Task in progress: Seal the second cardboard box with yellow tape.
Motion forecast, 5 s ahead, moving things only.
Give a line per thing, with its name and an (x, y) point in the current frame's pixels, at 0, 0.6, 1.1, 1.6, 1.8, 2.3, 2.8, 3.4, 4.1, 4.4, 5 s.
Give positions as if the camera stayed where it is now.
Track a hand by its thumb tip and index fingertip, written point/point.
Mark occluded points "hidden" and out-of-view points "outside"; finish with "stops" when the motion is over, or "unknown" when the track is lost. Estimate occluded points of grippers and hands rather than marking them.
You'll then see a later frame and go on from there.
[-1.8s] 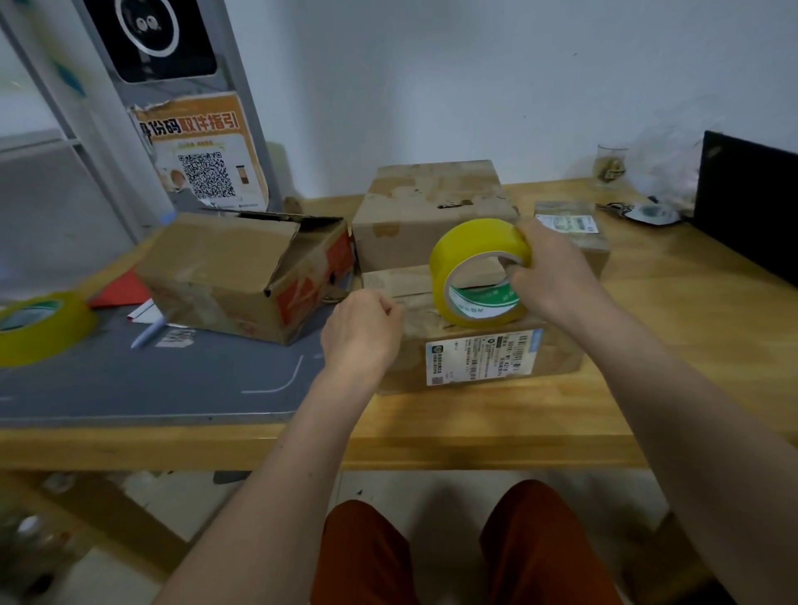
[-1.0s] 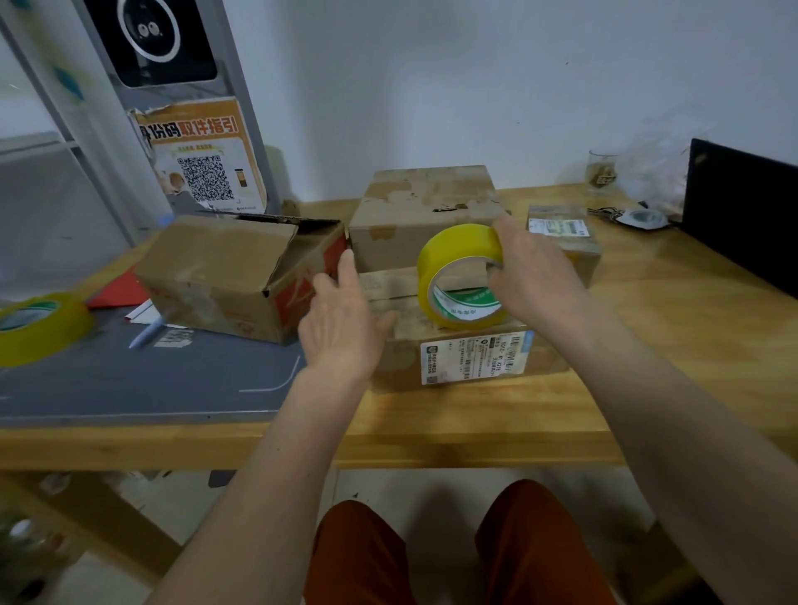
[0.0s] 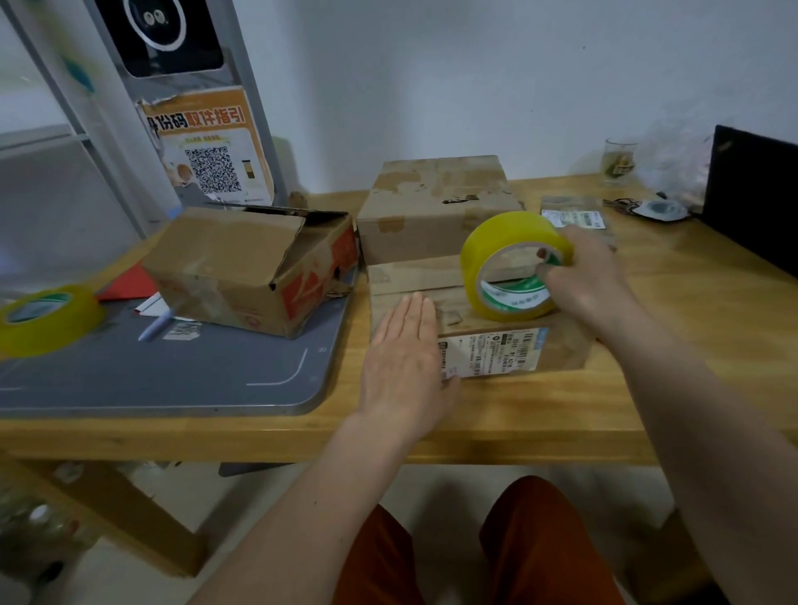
yellow tape roll: (515, 266) (495, 268) (550, 264) (539, 264) (623, 257) (611, 260) (673, 277) (665, 292) (648, 305) (633, 302) (594, 213)
long cardboard box with shipping label: (480, 322) (480, 322) (484, 313) (484, 317) (488, 309) (483, 312) (485, 312) (485, 312) (489, 305) (479, 306) (444, 274)
left hand: (465, 358)/(425, 280) (493, 369)/(471, 288) (489, 355)/(462, 278) (541, 357)/(497, 274) (539, 356)/(495, 267) (582, 349)/(537, 264) (579, 352)/(535, 261) (599, 304)/(545, 258) (629, 368)/(591, 274) (500, 336)/(451, 260) (437, 299)/(387, 238)
right hand: (542, 267)/(536, 254) (503, 270)/(516, 262) (578, 255)/(574, 255) (561, 262)/(560, 268) (650, 249)/(652, 240) (610, 271)/(609, 270) (681, 275)/(682, 285) (659, 297)/(659, 297) (649, 307)/(648, 306) (641, 307)/(641, 304) (560, 236)/(543, 229)

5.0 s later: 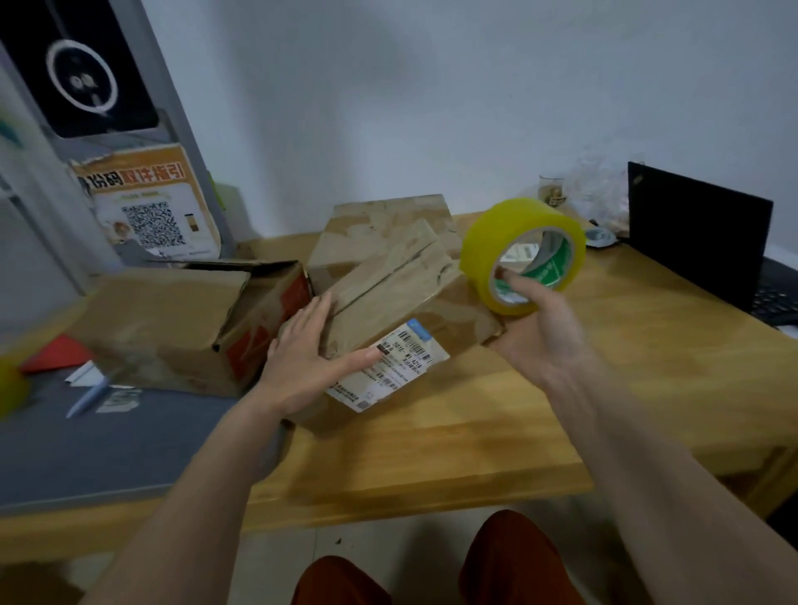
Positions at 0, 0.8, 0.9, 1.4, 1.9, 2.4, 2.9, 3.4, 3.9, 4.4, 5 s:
yellow tape roll: (522, 256) (380, 159) (403, 157) (464, 155) (493, 154) (495, 212) (487, 241) (390, 284) (359, 342) (434, 315) (428, 319)
long cardboard box with shipping label: (387, 324) (387, 315) (381, 316) (375, 310) (389, 311) (382, 310) (387, 311) (433, 357) (436, 365) (419, 377) (432, 379)
left hand: (381, 352)/(333, 288) (406, 237)/(359, 179) (394, 241)/(353, 183) (374, 227)/(361, 184) (363, 210)/(379, 195) (350, 213)/(365, 194) (333, 219)/(348, 231) (328, 360)/(335, 341) (387, 403)/(348, 347) (381, 402)/(355, 354) (428, 394)/(361, 318)
right hand: (493, 280)/(480, 271) (399, 154)/(401, 186) (413, 149)/(416, 174) (437, 184)/(440, 179) (490, 154)/(484, 167) (486, 214)/(474, 219) (454, 262)/(449, 257) (403, 279)/(396, 285) (363, 338)/(369, 331) (436, 298)/(441, 300) (428, 308)/(440, 306)

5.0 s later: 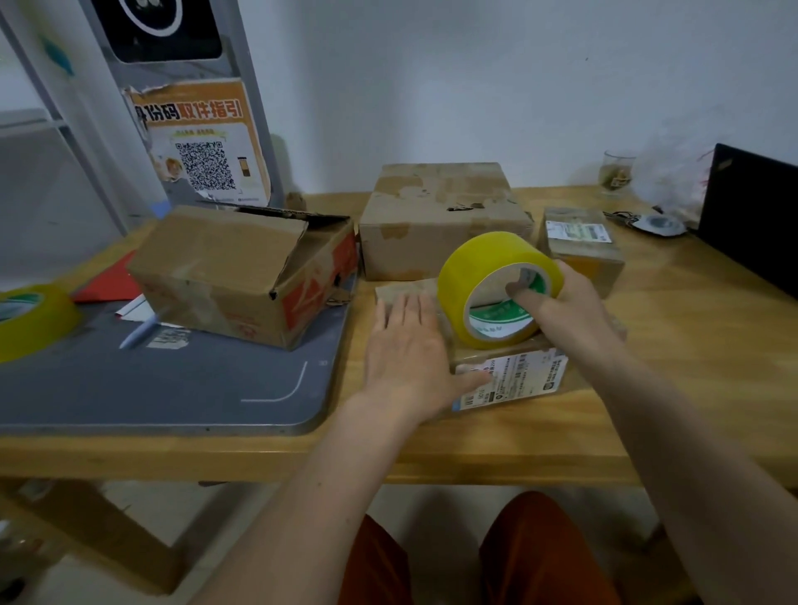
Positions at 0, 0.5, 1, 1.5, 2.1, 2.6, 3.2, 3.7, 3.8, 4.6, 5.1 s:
yellow tape roll: (500, 289) (540, 284) (529, 285) (601, 277) (544, 286) (604, 281) (643, 295) (627, 332) (617, 332) (535, 96) (577, 77)
long cardboard box with shipping label: (496, 353) (492, 343) (493, 346) (504, 336) (460, 341) (462, 333) (459, 336) (468, 335) (458, 336) (510, 276) (500, 285)
left hand: (493, 368)/(425, 282) (486, 381)/(427, 281) (541, 374)/(466, 283) (525, 367)/(470, 271) (537, 366)/(501, 279) (538, 366)/(490, 268) (572, 364)/(528, 271) (508, 298)/(454, 276) (443, 301)/(394, 278) (531, 244)/(394, 197) (637, 166)/(572, 101)
right hand: (503, 278)/(514, 278) (544, 271)/(540, 271) (526, 290)/(536, 290) (607, 271)/(600, 258) (542, 291)/(545, 283) (605, 280)/(607, 272) (639, 299)/(635, 297) (626, 343)/(626, 329) (619, 346)/(617, 332) (561, 90)/(551, 100) (567, 68)/(558, 95)

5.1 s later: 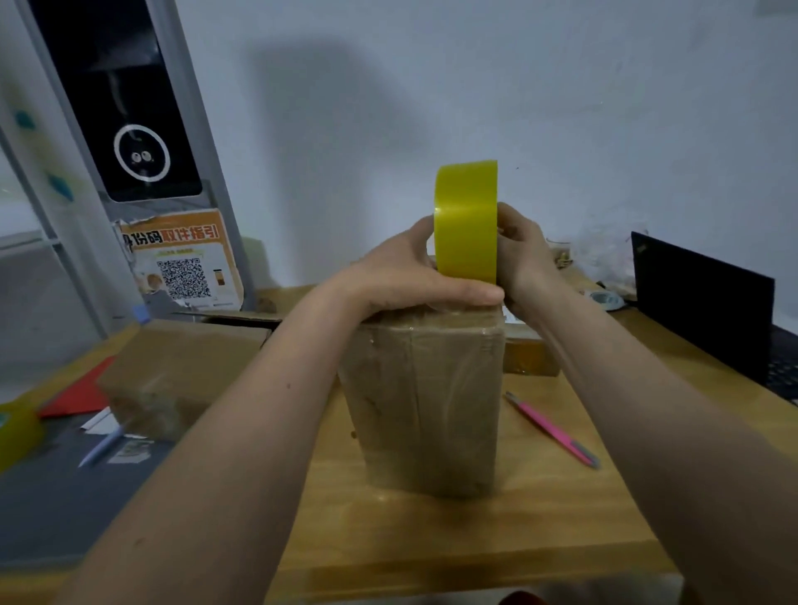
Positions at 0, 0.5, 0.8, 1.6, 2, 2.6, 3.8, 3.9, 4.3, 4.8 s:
yellow tape roll: (466, 222) (452, 222) (450, 213) (451, 211) (448, 208) (446, 210) (415, 196) (411, 193) (327, 195) (233, 304)
pink utility knife: (551, 429) (551, 429) (532, 411) (548, 337) (496, 314) hidden (518, 421) (539, 465) stops
left hand: (507, 296)/(472, 234) (490, 249)/(458, 218) (488, 236)/(451, 205) (488, 242)/(455, 191) (482, 242)/(451, 190) (476, 239)/(446, 189) (452, 206)/(404, 178) (447, 203)/(400, 176) (363, 186)/(336, 186) (281, 283)/(250, 278)
right hand: (460, 215)/(460, 230) (507, 261)/(503, 257) (544, 414)/(554, 407) (508, 323)/(523, 312) (521, 326)/(488, 302) (500, 288)/(460, 271) (529, 393)/(527, 360) (536, 343)/(537, 308) (433, 286)/(443, 295) (400, 315)/(430, 276)

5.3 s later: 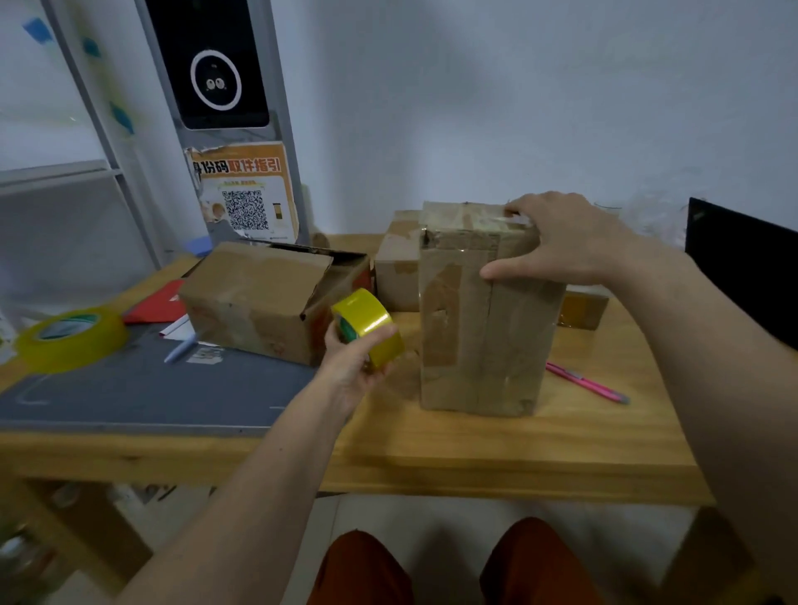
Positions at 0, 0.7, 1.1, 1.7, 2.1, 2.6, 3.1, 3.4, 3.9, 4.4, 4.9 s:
yellow tape roll: (367, 328) (402, 341) (452, 326) stops
long cardboard box with shipping label: (486, 309) (495, 310) (531, 300) (577, 298) (574, 264) (594, 253) (554, 235) (580, 236) (574, 255) (580, 286) (548, 327)
left hand: (397, 330)/(354, 316) (420, 380)/(366, 311) (450, 378)/(384, 299) (521, 337)/(469, 274) (531, 323)/(474, 241) (577, 310)/(492, 278) (540, 310)/(464, 276) (524, 333)/(513, 277) (553, 325)/(485, 258) (497, 309)/(486, 287) (539, 233)/(509, 260)
right hand: (475, 269)/(503, 211) (489, 273)/(520, 201) (540, 262)/(588, 215) (685, 302)/(669, 231) (687, 216)/(671, 221) (572, 249)/(635, 199) (541, 293)/(574, 237) (623, 212)/(616, 243) (639, 250)/(617, 242) (651, 269)/(633, 261) (618, 283)/(581, 288)

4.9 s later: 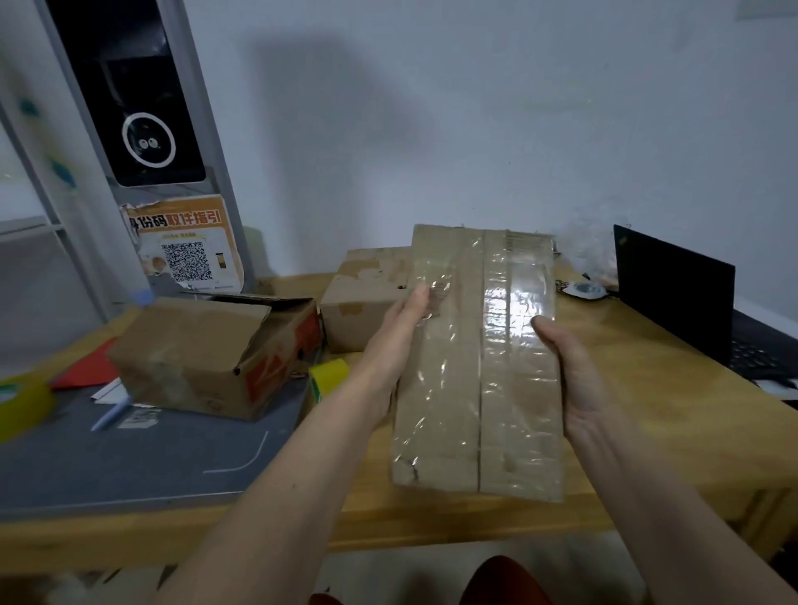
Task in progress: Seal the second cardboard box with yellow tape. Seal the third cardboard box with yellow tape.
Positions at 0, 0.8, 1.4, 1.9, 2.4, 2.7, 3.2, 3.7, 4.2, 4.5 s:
long cardboard box with shipping label: (480, 362) (404, 306) (530, 289) (517, 278) stops
open cardboard box with red print: (216, 353) (216, 353) (216, 353) (216, 353) (216, 353) (216, 353) (221, 357) (222, 360) (235, 269) (307, 247)
left hand: (441, 280)/(431, 301) (371, 315)/(347, 309) (460, 270)/(440, 288) (483, 280)/(473, 293) (480, 294)/(455, 296) (417, 281)/(383, 252) (194, 341)/(160, 373) (193, 357)/(148, 375) (197, 320)/(193, 313) (274, 297)/(264, 296)
right hand: (524, 320)/(498, 324) (450, 320)/(438, 324) (568, 268)/(566, 282) (538, 261)/(577, 271) (515, 295)/(563, 277) (405, 305)/(422, 277) (255, 337)/(281, 325) (233, 344)/(267, 345) (224, 287)/(297, 254) (317, 264)/(377, 236)

